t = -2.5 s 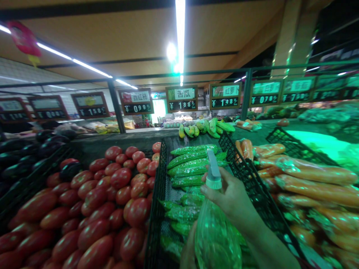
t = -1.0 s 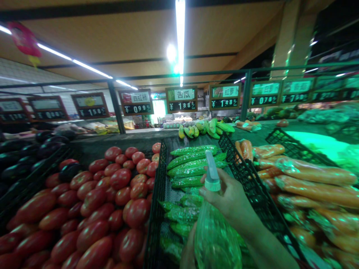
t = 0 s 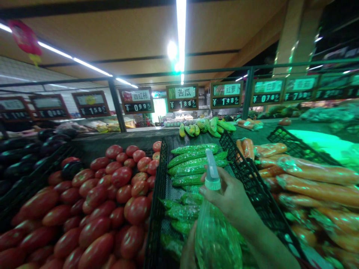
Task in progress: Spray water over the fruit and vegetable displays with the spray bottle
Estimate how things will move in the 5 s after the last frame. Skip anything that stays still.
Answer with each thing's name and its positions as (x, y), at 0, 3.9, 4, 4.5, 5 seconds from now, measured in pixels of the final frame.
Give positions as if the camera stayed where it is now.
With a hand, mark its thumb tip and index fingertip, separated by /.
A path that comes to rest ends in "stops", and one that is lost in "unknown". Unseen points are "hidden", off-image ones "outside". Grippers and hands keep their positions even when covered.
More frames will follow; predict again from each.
right hand: (200, 187)/(203, 178) (198, 192)/(201, 181) (197, 191)/(200, 180) (196, 192)/(200, 174) (194, 178)/(199, 172)

